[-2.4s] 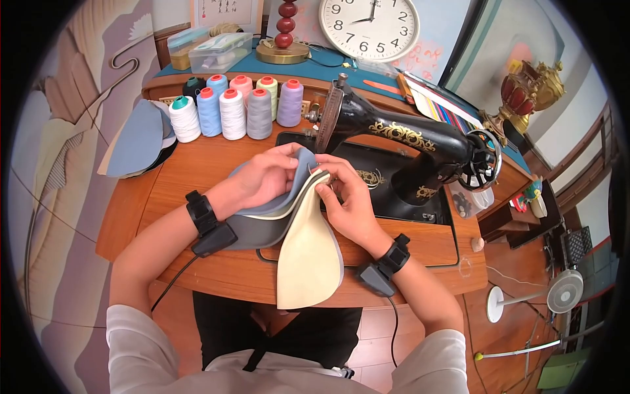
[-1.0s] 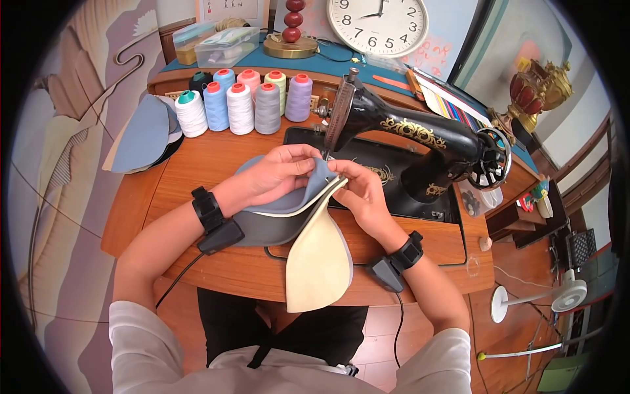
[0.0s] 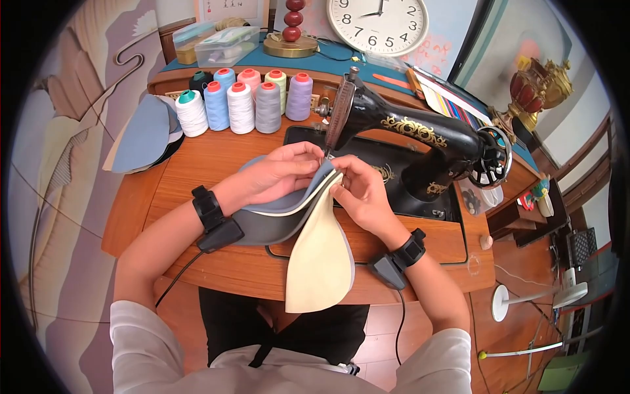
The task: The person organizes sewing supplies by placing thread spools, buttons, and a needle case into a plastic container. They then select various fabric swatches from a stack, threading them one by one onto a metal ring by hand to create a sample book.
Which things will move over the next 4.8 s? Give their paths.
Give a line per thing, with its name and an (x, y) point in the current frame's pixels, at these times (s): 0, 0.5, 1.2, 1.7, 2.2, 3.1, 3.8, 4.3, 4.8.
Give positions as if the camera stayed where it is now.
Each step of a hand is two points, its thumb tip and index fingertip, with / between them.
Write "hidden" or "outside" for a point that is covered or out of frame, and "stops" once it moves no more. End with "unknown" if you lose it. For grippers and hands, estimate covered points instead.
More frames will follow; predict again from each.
blue fabric swatch: (287, 202) (277, 202) (269, 191) (268, 187) (264, 187) (277, 199) (286, 200) hidden hidden
blue fabric swatch: (143, 135) (143, 135) (143, 135) (143, 135) (142, 138) (330, 164) (322, 164) (301, 183) (296, 184)
left hand: (315, 162)/(323, 155) (311, 161)/(319, 152) (304, 133)/(321, 134) (126, 116)/(121, 106) (143, 126)/(126, 127) (272, 167)/(272, 155) (273, 165)/(307, 141) (312, 167)/(319, 145) (310, 170)/(311, 149)
right hand: (331, 189)/(324, 167) (330, 178)/(334, 148) (331, 177)/(338, 160) (334, 179)/(338, 163) (333, 179)/(337, 162) (333, 184)/(337, 167) (337, 186)/(338, 172) (335, 185)/(334, 169) (332, 186)/(325, 172)

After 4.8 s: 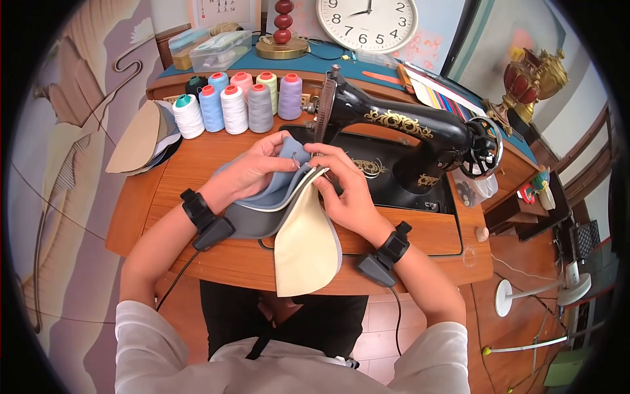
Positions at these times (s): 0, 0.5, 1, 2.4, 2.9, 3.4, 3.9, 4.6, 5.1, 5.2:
blue fabric swatch: (281, 177) (278, 182) (277, 184) (271, 192) (268, 193) (261, 190) (244, 185) (252, 186) (252, 184) (264, 201)
beige fabric swatch: (136, 139) (136, 139) (136, 139) (136, 139) (136, 139) (136, 139) (136, 139) (139, 141) (268, 120) (307, 156)
left hand: (297, 164)/(298, 145) (284, 166)/(296, 151) (286, 159)/(293, 149) (291, 169)/(300, 156) (290, 165)/(296, 160) (290, 152)/(292, 154) (148, 113)/(140, 108) (138, 117)/(127, 106) (257, 123)/(262, 100) (281, 165)/(296, 145)

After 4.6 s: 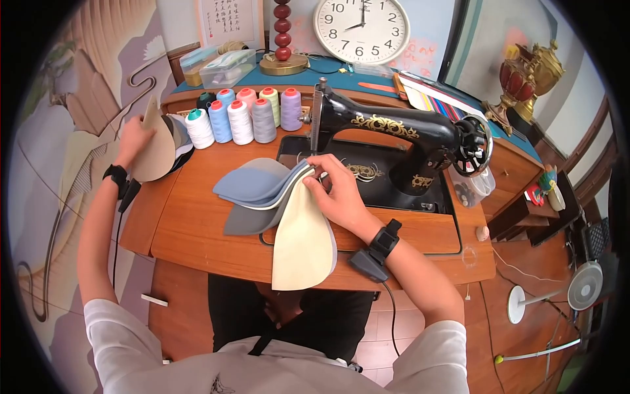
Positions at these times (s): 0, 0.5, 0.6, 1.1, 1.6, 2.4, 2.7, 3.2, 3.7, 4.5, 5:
blue fabric swatch: (251, 184) (251, 182) (260, 196) hidden hidden hidden hidden hidden hidden hidden hidden
beige fabric swatch: (156, 148) (251, 124) (293, 154) (283, 171) (272, 173) (271, 172) (272, 173) (276, 171) (276, 173) (270, 182) (269, 183)
left hand: (154, 128)/(144, 118) (257, 131)/(261, 112) (279, 168)/(292, 151) (296, 173)/(322, 150) (293, 167)/(292, 147) (291, 164)/(298, 145) (292, 162)/(296, 146) (285, 155)/(294, 151) (286, 155)/(300, 147) (285, 156)/(296, 156) (288, 156)/(298, 153)
right hand: (309, 179)/(307, 163) (308, 180)/(306, 164) (311, 180)/(308, 165) (310, 183)/(306, 167) (305, 180)/(303, 163) (305, 179)/(302, 162) (306, 179)/(301, 163) (309, 179)/(308, 164) (306, 178)/(310, 151) (306, 187)/(297, 168) (305, 187)/(297, 170)

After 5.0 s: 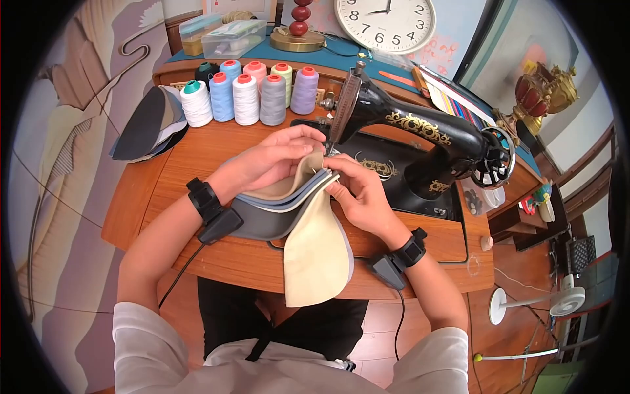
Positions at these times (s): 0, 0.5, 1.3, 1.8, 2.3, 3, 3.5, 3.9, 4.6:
beige fabric swatch: (290, 182) (289, 182) (282, 182) (273, 178) (277, 179) (261, 168) (259, 169) (260, 170) (292, 159)
black fabric swatch: (140, 124) (140, 124) (140, 124) (140, 124) (140, 124) (140, 124) (139, 129) (140, 125) (283, 184)
left hand: (310, 149)/(320, 145) (309, 145)/(318, 150) (310, 158)/(305, 151) (307, 163)/(322, 145) (303, 163)/(317, 160) (156, 84)/(153, 84) (145, 109)/(131, 109) (147, 104)/(132, 110) (270, 174)/(265, 167)
right hand: (325, 186)/(317, 165) (327, 184)/(320, 164) (327, 176)/(334, 147) (336, 169)/(345, 151) (332, 172)/(337, 145) (333, 174)/(336, 156) stops

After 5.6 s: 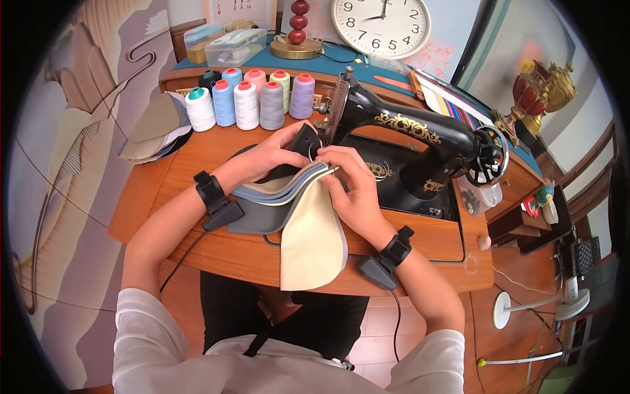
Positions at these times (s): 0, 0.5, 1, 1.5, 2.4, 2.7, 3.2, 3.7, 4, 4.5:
black fabric swatch: (300, 150) (289, 149) (286, 153) (284, 164) (283, 165) (285, 165) (282, 170) (282, 170) (271, 176) (271, 178)
left hand: (309, 166)/(318, 144) (303, 168)/(308, 147) (297, 173)/(309, 146) (294, 142)/(303, 147) (299, 145)/(300, 145) (302, 147)/(302, 147) (302, 150)/(304, 150) (302, 150)/(304, 148) (300, 158)/(311, 158) (303, 164)/(307, 161)
right hand: (322, 175)/(320, 157) (320, 180)/(313, 164) (319, 179)/(311, 163) (322, 175)/(319, 158) (317, 182)/(315, 161) (317, 182)/(315, 160) (315, 188)/(311, 164) (315, 181)/(316, 161) stops

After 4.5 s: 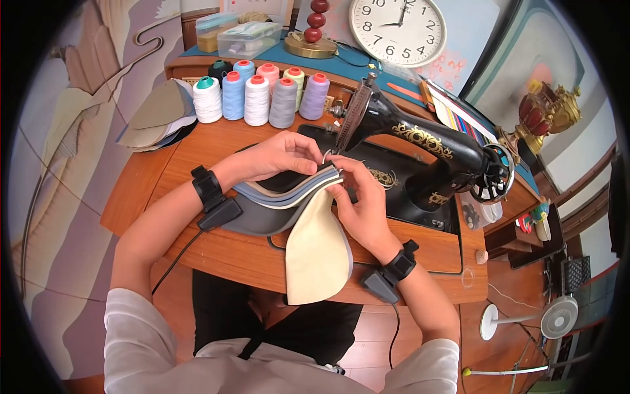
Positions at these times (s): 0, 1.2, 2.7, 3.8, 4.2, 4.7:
black fabric swatch: (285, 181) (264, 168) (287, 186) (248, 155) (242, 155) (239, 155)
taupe fabric swatch: (160, 106) (160, 107) (282, 164) (318, 151) (309, 158) (299, 162)
left hand: (317, 168)/(320, 165) (153, 106)/(139, 104) (261, 148)/(273, 149) (320, 163)/(328, 157) (310, 168)/(319, 160) (295, 168)/(318, 161)

